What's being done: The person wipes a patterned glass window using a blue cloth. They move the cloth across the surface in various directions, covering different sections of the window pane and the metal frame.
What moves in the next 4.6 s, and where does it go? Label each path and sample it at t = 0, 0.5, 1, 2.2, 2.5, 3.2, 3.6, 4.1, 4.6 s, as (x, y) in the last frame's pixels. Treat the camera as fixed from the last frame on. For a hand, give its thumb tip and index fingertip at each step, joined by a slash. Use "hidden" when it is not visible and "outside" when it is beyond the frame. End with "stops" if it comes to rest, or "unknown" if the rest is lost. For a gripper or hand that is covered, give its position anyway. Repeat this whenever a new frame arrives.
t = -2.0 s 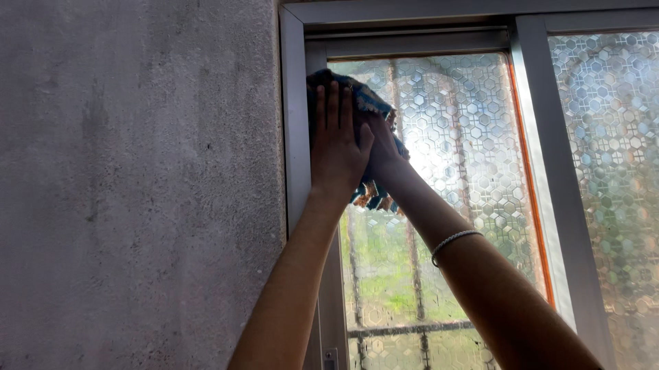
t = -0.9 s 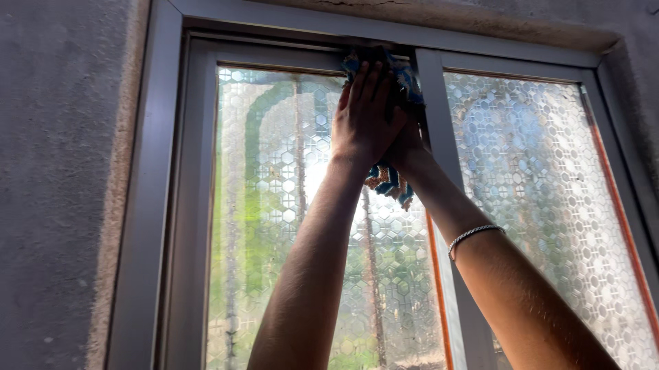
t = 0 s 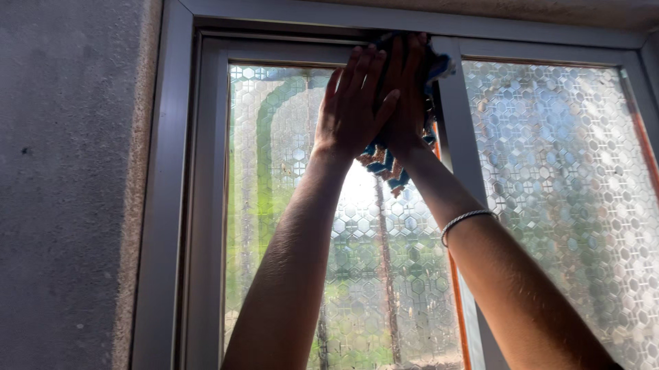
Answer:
blue zigzag-patterned cloth: (402, 108) (387, 99) (313, 104) (413, 185) (417, 231) (337, 231) (246, 297) (426, 346) (501, 296)
left hand: (390, 94)/(374, 54) (314, 68)/(294, 43) (265, 67)/(252, 43) (334, 201)/(312, 158) (331, 267)/(309, 220) (250, 283)/(237, 246) (236, 330)/(200, 283) (353, 358)/(333, 304) (464, 325)/(433, 266)
right hand: (364, 82)/(403, 44) (349, 65)/(375, 38) (269, 69)/(264, 37) (385, 162)/(410, 143) (375, 199)/(397, 176) (294, 213)/(294, 171) (201, 293)/(184, 242) (397, 303)/(407, 262) (443, 262)/(450, 222)

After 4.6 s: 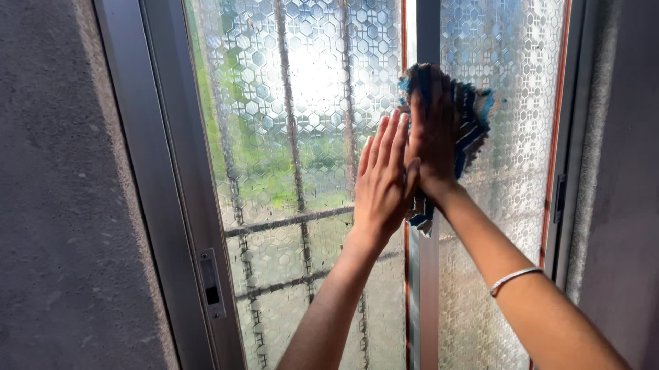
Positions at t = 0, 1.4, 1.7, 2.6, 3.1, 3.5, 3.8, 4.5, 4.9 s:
blue zigzag-patterned cloth: (443, 139) outside (438, 2) (437, 129) (436, 219) (437, 247) (445, 222) (499, 189) (523, 190)
left hand: (417, 157)/(398, 115) outside outside (431, 129)/(409, 83) (429, 229)/(407, 187) (439, 257)/(419, 217) (449, 225)/(431, 185) (495, 185)/(482, 147) (495, 148)/(495, 112)
right hand: (403, 116)/(414, 79) outside outside (403, 105)/(423, 62) (398, 203)/(407, 167) (401, 231)/(419, 195) (410, 203)/(427, 168) (465, 170)/(491, 137) (496, 164)/(506, 137)

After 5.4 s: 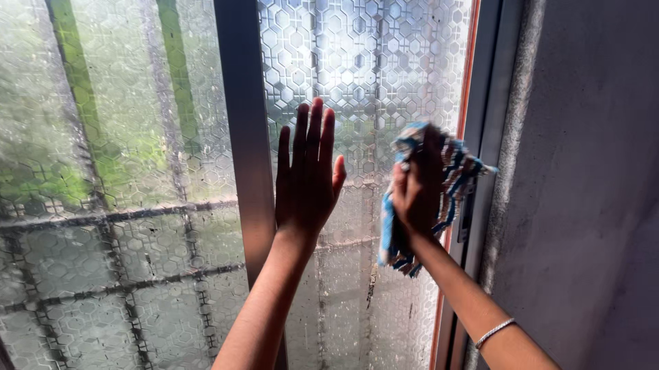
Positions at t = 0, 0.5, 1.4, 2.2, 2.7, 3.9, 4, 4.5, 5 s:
blue zigzag-patterned cloth: (428, 195) (477, 161) (492, 107) (473, 168) (374, 177) (269, 115) (265, 107) outside outside
left hand: (340, 155)/(326, 107) (444, 143)/(445, 100) (438, 153)/(446, 112) (431, 167)/(437, 125) (307, 137)/(304, 88) (220, 141)/(198, 96) (202, 134)/(191, 91) outside outside
right hand: (396, 157)/(412, 130) (453, 124)/(471, 93) (465, 83)/(483, 47) (453, 132)/(472, 98) (342, 141)/(338, 103) (225, 85)/(223, 36) (216, 75)/(213, 21) outside outside

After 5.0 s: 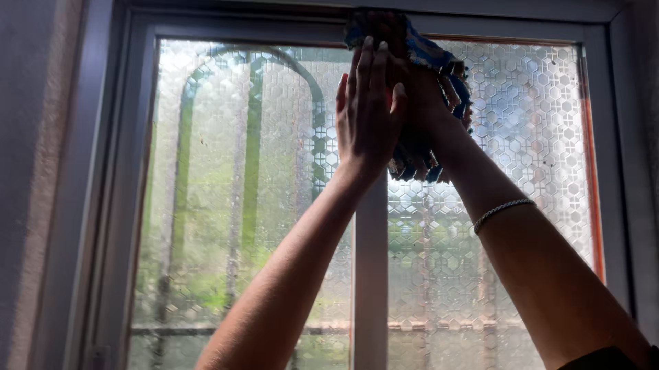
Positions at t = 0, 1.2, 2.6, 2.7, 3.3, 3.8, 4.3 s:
blue zigzag-patterned cloth: (414, 95) (457, 115) (433, 282) (412, 269) (384, 236) (306, 219) (291, 208)
left hand: (399, 86)/(379, 42) (406, 86)/(401, 55) (374, 213)/(339, 179) (351, 211)/(328, 183) (345, 217)/(336, 193) (208, 200)/(201, 167) (195, 210)/(175, 167)
right hand: (379, 75)/(382, 42) (414, 83)/(414, 56) (402, 238)/(401, 199) (371, 242)/(371, 202) (342, 204)/(336, 175) (268, 179)/(275, 140) (245, 163)/(269, 128)

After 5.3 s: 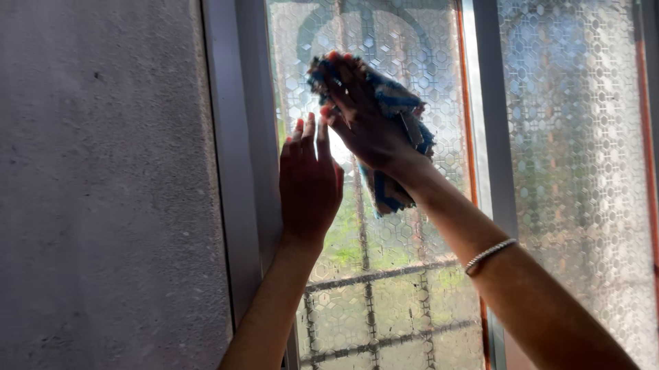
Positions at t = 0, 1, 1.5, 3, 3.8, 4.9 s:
blue zigzag-patterned cloth: (376, 125) (429, 50) (364, 47) (335, 116) (276, 20) (472, 9)
left hand: (330, 155)/(317, 117) (348, 73)/(328, 31) (323, 71)/(307, 36) (295, 77)/(266, 24) outside (436, 6)/outside
right hand: (327, 110)/(321, 71) outside (327, 12)/outside (292, 54)/(283, 24) outside outside

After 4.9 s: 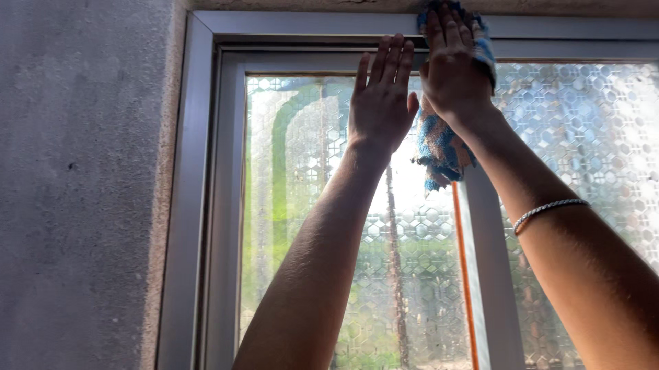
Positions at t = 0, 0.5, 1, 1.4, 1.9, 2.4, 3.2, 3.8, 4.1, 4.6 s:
blue zigzag-patterned cloth: (453, 92) (415, 111) (308, 135) (285, 135) (275, 178) (265, 324) outside outside outside outside
left hand: (412, 92)/(406, 43) (362, 131)/(342, 88) (272, 157)/(246, 126) (260, 180)/(230, 146) (236, 229)/(221, 195) (233, 331)/(222, 283) outside outside outside outside
right hand: (424, 61)/(435, 12) (390, 88)/(414, 38) (274, 115)/(273, 77) (247, 116)/(224, 81) (242, 165)/(215, 132) (222, 304)/(203, 273) outside/(198, 351) outside outside outside

